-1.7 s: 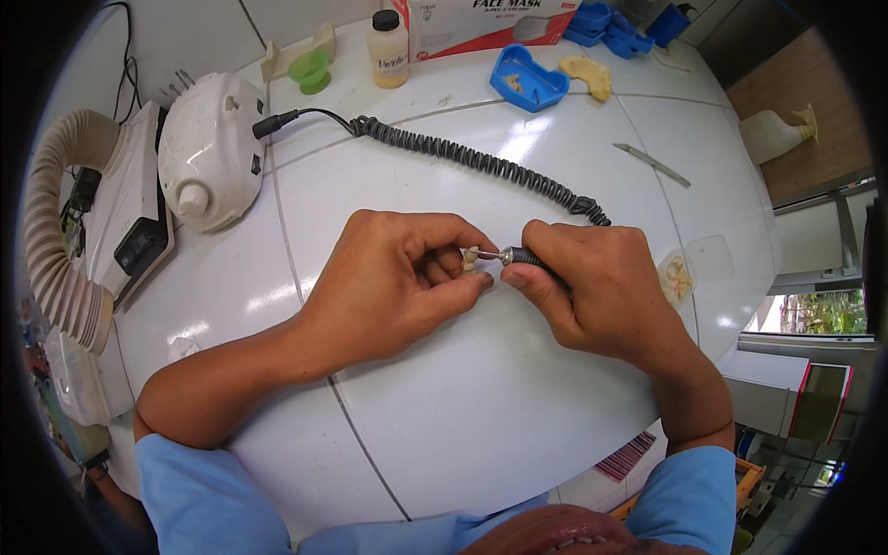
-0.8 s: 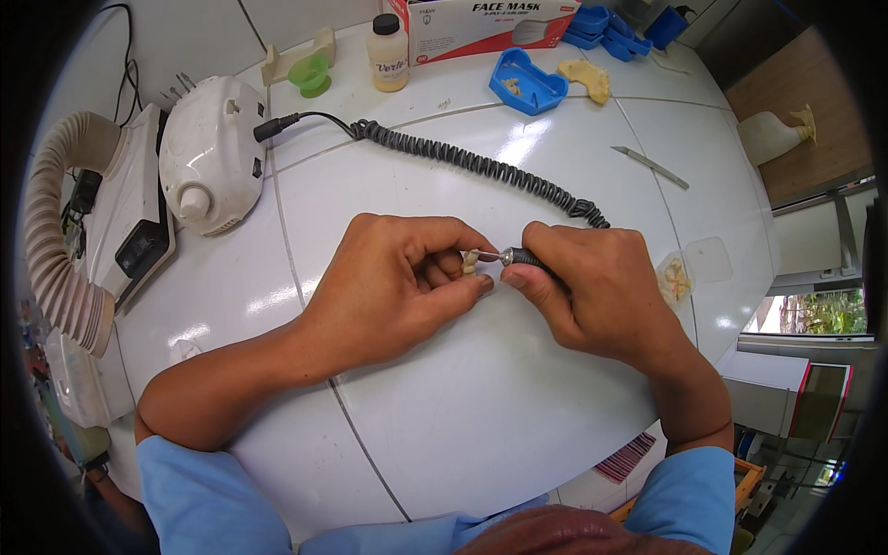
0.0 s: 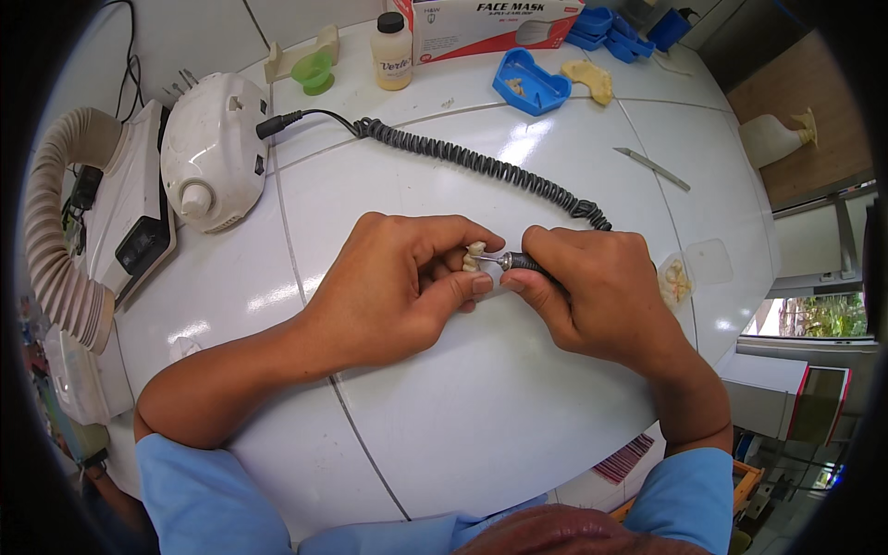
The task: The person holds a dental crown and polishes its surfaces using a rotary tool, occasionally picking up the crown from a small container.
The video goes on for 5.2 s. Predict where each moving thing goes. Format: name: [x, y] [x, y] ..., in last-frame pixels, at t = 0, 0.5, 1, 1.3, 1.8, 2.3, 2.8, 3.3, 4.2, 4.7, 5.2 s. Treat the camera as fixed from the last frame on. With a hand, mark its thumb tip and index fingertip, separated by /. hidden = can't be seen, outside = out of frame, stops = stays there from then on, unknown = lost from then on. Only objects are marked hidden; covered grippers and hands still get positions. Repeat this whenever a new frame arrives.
left hand: [472, 281]/[489, 250] [476, 277]/[490, 243] [479, 280]/[477, 260] [480, 281]/[479, 251] [483, 272]/[487, 243] [479, 274]/[484, 250] [480, 270]/[479, 256] [476, 272]/[481, 260] [484, 280]/[478, 266] stops

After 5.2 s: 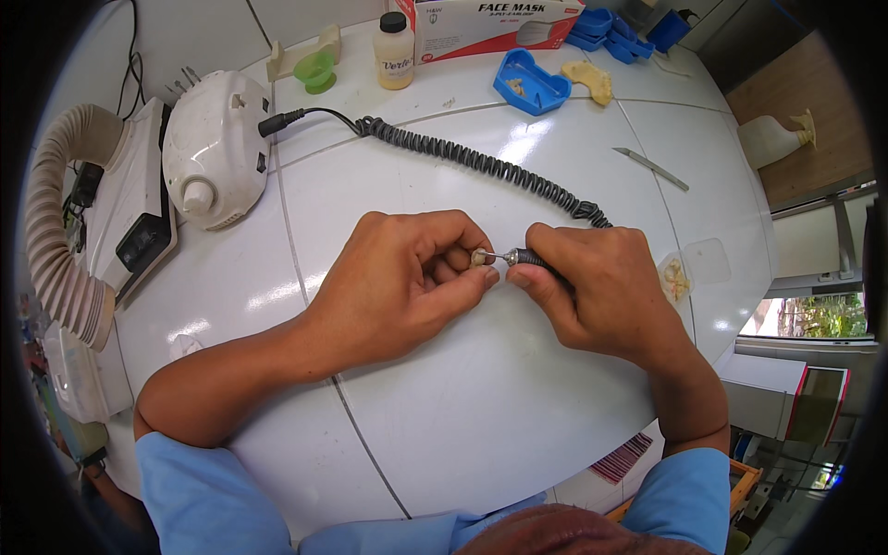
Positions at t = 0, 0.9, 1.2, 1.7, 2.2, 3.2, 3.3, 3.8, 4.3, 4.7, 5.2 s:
left hand: [485, 281]/[477, 269] [484, 281]/[476, 269] [483, 280]/[475, 270] [480, 279]/[475, 268] [483, 279]/[475, 270] [482, 280]/[476, 268] [481, 280]/[477, 268] [481, 280]/[477, 269] [483, 282]/[477, 269] [483, 282]/[478, 268] [477, 270]/[481, 239]

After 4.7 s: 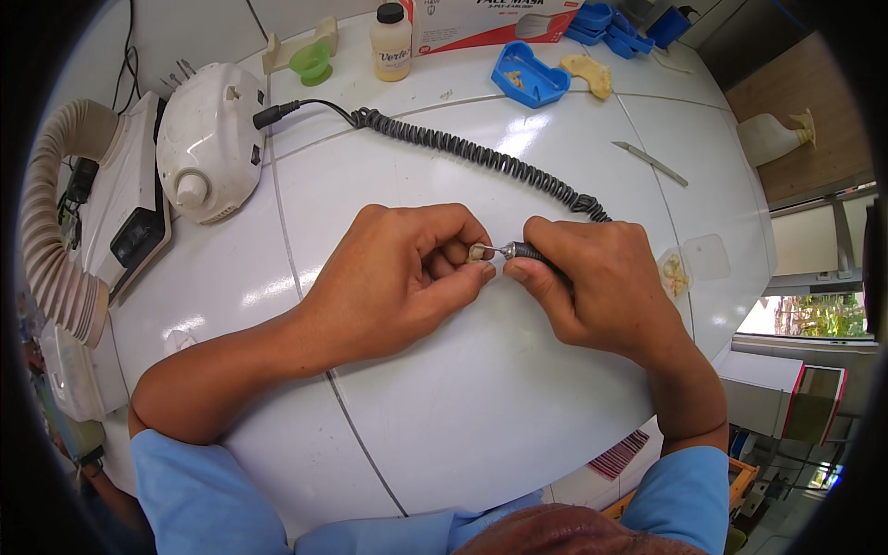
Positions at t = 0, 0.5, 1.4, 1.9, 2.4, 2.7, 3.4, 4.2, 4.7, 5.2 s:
left hand: [481, 276]/[475, 262] [474, 264]/[479, 232] [477, 277]/[485, 240] [477, 284]/[482, 247] [475, 284]/[481, 249] [471, 282]/[480, 250] [459, 275]/[479, 246] [459, 273]/[479, 247] [468, 281]/[480, 248] [478, 290]/[481, 250]

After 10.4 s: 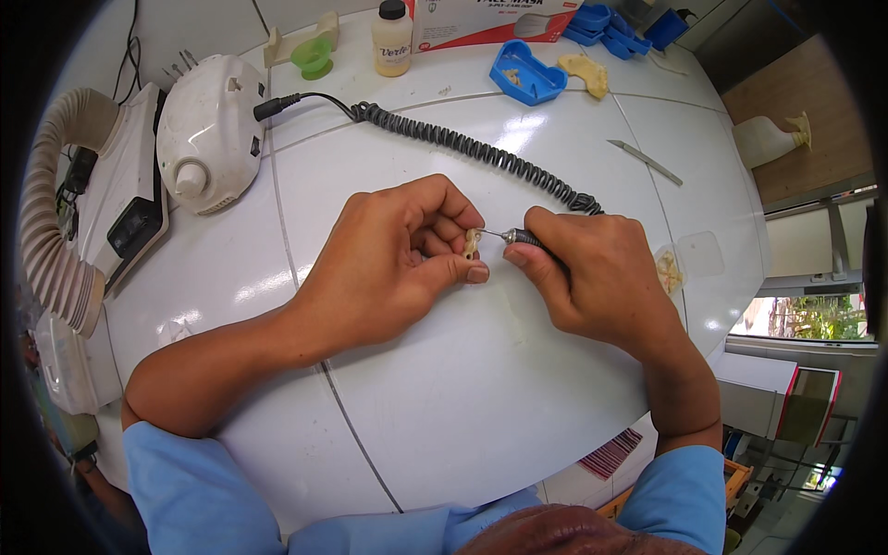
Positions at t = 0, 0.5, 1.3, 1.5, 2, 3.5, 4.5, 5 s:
ivory dental crown bridge: [472, 243] [470, 242] [469, 244] [468, 244] [470, 246] [470, 244] [470, 231] [472, 199]
black rotary handpiece with coiled cord: [548, 247] [546, 249] [545, 250] [544, 248] [547, 250] [547, 249] [573, 222] [687, 212]
left hand: [475, 272]/[467, 235] [474, 272]/[467, 236] [477, 273]/[462, 239] [474, 273]/[461, 238] [471, 273]/[465, 237] [472, 272]/[464, 237] [474, 258]/[472, 221] [466, 219]/[476, 188]
right hand: [509, 253]/[547, 257] [509, 254]/[546, 259] [506, 256]/[543, 257] [506, 255]/[544, 258] [510, 256]/[547, 260] [510, 254]/[547, 259] [543, 213]/[574, 234] [728, 235]/[681, 182]

